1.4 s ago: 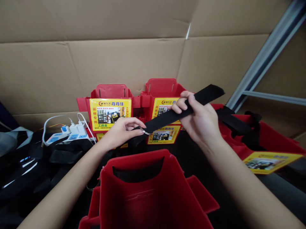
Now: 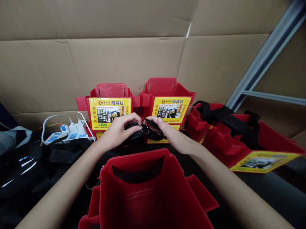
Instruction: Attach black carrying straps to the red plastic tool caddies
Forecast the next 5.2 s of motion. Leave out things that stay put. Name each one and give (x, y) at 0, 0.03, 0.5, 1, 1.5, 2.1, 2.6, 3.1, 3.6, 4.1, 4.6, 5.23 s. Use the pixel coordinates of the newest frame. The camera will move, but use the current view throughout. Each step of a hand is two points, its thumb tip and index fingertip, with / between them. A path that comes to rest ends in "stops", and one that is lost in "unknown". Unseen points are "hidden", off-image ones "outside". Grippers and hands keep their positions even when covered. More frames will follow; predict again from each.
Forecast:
black strap with metal rings: (143, 132) (143, 132) (145, 133) (147, 132) (141, 132) (135, 130) (137, 128) (138, 135) (144, 135) (140, 132) (140, 134) (147, 91)
left hand: (141, 127)/(141, 126) (141, 128)/(141, 127) (144, 131)/(145, 130) (149, 131)/(145, 131) (126, 129)/(121, 130) (120, 117)/(113, 119) (120, 135)/(126, 117) (110, 145)/(119, 123) (144, 134)/(137, 136) (131, 131)/(124, 129) (131, 135)/(126, 132) (131, 121)/(131, 115)
right hand: (154, 119)/(144, 126) (152, 121)/(145, 127) (147, 131)/(148, 127) (147, 126)/(150, 124) (148, 135)/(150, 128) (146, 140)/(147, 135) (150, 137)/(145, 126) (154, 141)/(150, 134) (148, 140)/(140, 126) (149, 134)/(150, 132) (149, 132)/(150, 132) (180, 109)/(172, 105)

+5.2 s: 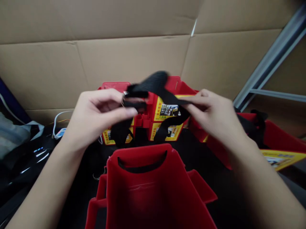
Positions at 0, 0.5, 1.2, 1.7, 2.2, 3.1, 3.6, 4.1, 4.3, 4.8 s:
red plastic tool caddy: (151, 190) (151, 190) (151, 190) (149, 186) (160, 192) (154, 182) (159, 187) (292, 76) (252, 77) (245, 91)
black strap with metal rings: (151, 89) (143, 157) (155, 149) (155, 154) (162, 158) (141, 149) (243, 82) stops
right hand: (183, 106)/(175, 102) (179, 203)/(147, 218) (162, 134)/(155, 130) (166, 202)/(154, 200) (176, 167)/(163, 152) (158, 187)/(147, 141) (199, 224)/outside outside (282, 78)/(280, 72) (278, 87)/(266, 89)

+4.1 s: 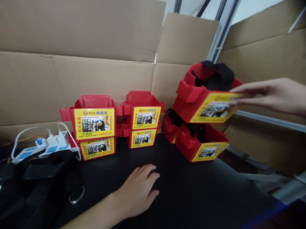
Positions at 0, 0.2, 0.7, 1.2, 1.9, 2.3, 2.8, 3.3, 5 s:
red plastic tool caddy: (208, 95) (192, 94) (191, 103) (186, 107) (183, 110) stops
red plastic tool caddy: (143, 111) (143, 111) (143, 111) (143, 111) (143, 111) (143, 111) (143, 111) (143, 111) (120, 184)
left hand: (155, 188)/(160, 176) (153, 190)/(156, 178) (153, 191)/(156, 179) (152, 190)/(156, 178) (153, 190)/(156, 178) (154, 191)/(155, 177) (112, 186)/(120, 171) (110, 185)/(119, 171) (69, 127)/(67, 134)
right hand: (230, 101)/(229, 94) (205, 96)/(205, 92) (206, 101)/(202, 101) (202, 107)/(199, 105) (203, 124)/(210, 116) (199, 138)/(199, 137) (129, 184)/(119, 174) (130, 181)/(119, 173) (139, 199)/(126, 162)

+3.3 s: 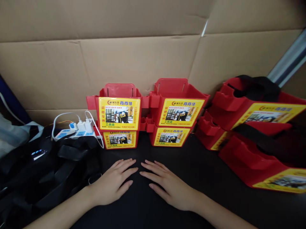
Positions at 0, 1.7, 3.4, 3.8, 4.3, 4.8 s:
red plastic tool caddy: (178, 104) (148, 200) (160, 193) (160, 193) (144, 190) (143, 190)
black strap with metal rings: hidden (72, 122) (164, 104) (161, 133) (171, 142) (168, 145)
left hand: (130, 182)/(140, 169) (91, 118)/(89, 126) (114, 121)/(106, 124) (158, 132)/(155, 133) (137, 151)/(137, 153) (136, 151)/(137, 153)
right hand: (152, 184)/(140, 172) (173, 227)/(159, 175) (205, 101)/(204, 102) (156, 137)/(146, 125) (167, 148)/(162, 152) (165, 152)/(157, 150)

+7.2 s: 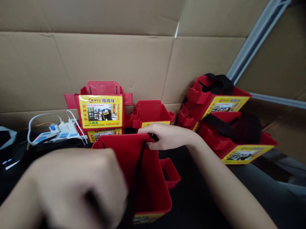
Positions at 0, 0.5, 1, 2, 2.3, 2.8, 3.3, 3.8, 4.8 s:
red plastic tool caddy: (139, 178) (124, 181) (128, 181) (130, 179) (123, 183) (123, 183) (123, 183) (134, 177) (135, 180)
black strap with metal rings: (135, 178) hidden hidden (15, 149) (66, 156) (95, 133) (102, 137) (115, 140) (133, 196)
right hand: (148, 144)/(143, 144) (145, 145)/(140, 147) (139, 141)/(126, 134) (140, 173)/(133, 188) (131, 172)/(113, 163) (93, 130)/(110, 138) (115, 123)/(117, 127) (135, 140)/(128, 129) (128, 134)/(125, 135)

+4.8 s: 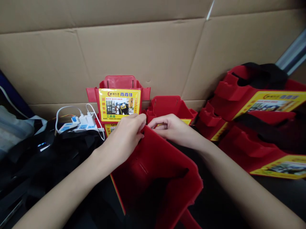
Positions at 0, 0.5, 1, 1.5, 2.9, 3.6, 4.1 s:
black strap with metal rings: (153, 194) (156, 195) (138, 142) (157, 196) (145, 184) (160, 168) (167, 161)
left hand: (138, 132)/(139, 132) (143, 133)/(143, 135) (138, 135)/(136, 142) (142, 131)/(142, 136) (133, 137)/(136, 138) (134, 132)/(138, 133) (145, 133)/(158, 130)
right hand: (148, 130)/(143, 130) (149, 132)/(147, 135) (154, 130)/(150, 133) (148, 132)/(143, 132) (171, 129)/(160, 120) (151, 139)/(142, 141) (170, 127)/(164, 131)

